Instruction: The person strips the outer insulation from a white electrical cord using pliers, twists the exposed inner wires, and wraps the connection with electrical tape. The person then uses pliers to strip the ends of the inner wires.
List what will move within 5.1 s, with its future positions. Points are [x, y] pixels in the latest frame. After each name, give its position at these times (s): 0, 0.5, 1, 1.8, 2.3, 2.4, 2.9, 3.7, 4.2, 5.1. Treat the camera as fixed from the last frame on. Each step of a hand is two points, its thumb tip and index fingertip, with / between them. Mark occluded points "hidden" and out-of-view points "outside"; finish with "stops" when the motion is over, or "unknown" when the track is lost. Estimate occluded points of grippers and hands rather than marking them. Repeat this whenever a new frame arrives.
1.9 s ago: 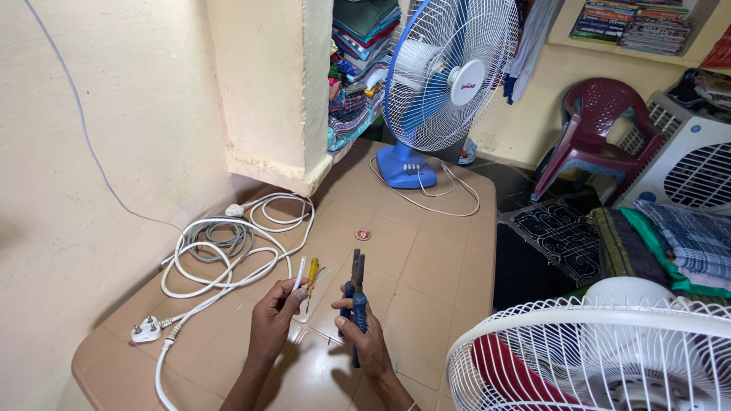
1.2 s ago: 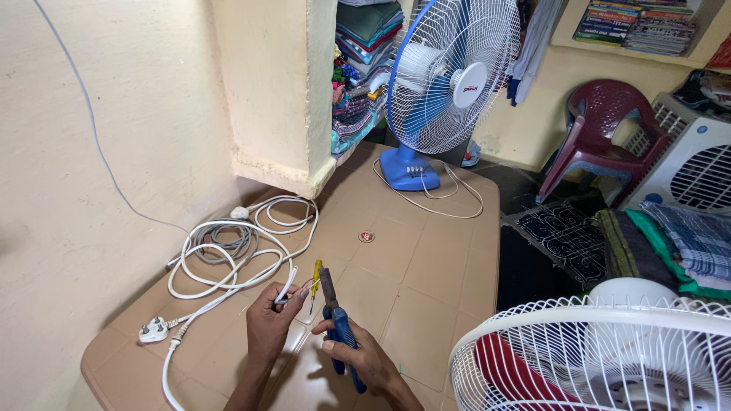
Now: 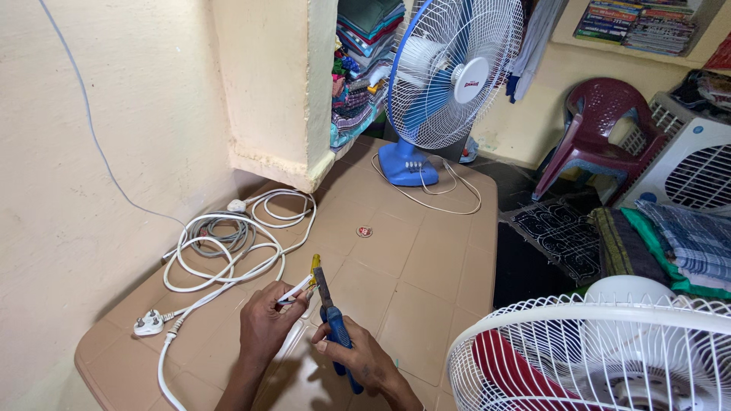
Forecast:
left hand: [306, 296]/[297, 298] [300, 291]/[297, 290] [299, 292]/[290, 293] [300, 289]/[290, 293] [303, 291]/[292, 295] [304, 291]/[292, 295] [303, 291]/[294, 294] [300, 287]/[289, 295] [301, 288]/[290, 297] [307, 299]/[309, 289]
right hand: [320, 345]/[322, 338] [318, 345]/[327, 341] [323, 344]/[314, 348] [320, 348]/[312, 349] [320, 347]/[317, 354] [318, 347]/[317, 355] [318, 342]/[320, 352] [326, 345]/[309, 348] [321, 347]/[307, 346] [315, 344]/[342, 345]

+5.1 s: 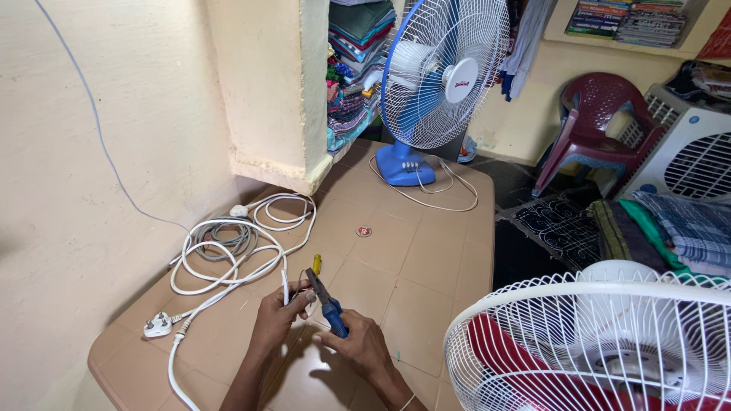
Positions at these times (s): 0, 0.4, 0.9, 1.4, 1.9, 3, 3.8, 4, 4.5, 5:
blue-handled pliers: [329, 306] [322, 302] [330, 299] [332, 306] [330, 311] [332, 299] [340, 292] [336, 293] [328, 288] [324, 293]
white electrical cord: [286, 291] [278, 291] [279, 291] [284, 289] [284, 286] [301, 294] [307, 287] [303, 285] [290, 274] [289, 278]
left hand: [309, 294]/[311, 285] [298, 290]/[306, 286] [305, 288]/[312, 282] [307, 286]/[312, 284] [303, 283]/[305, 284] [312, 290]/[314, 296] [312, 289]/[299, 283] [308, 288]/[308, 288] [295, 281]/[297, 271] [298, 285]/[295, 272]
right hand: [317, 336]/[343, 337] [320, 337]/[344, 292] [324, 321]/[343, 295] [320, 324]/[331, 322] [330, 318]/[336, 331] [334, 307]/[332, 316] [336, 309]/[332, 309] [331, 312]/[329, 313] [329, 323]/[328, 314] [326, 330]/[323, 316]

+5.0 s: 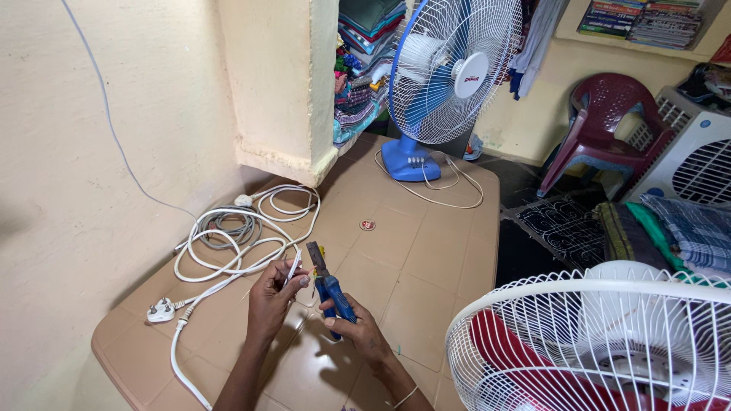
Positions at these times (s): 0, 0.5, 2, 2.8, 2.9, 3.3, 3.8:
blue-handled pliers: [327, 285] [322, 291] [304, 302] stops
white electrical cord: [292, 269] [279, 268] [267, 275] stops
left hand: [302, 277]/[299, 264] [293, 272]/[284, 260] [279, 283]/[282, 283] [282, 282]/[288, 279] stops
right hand: [328, 322]/[325, 309] [323, 329]/[320, 314] [298, 348]/[309, 319] [307, 343]/[312, 318] [308, 343]/[312, 316] [308, 342]/[317, 313] [295, 341]/[315, 323]

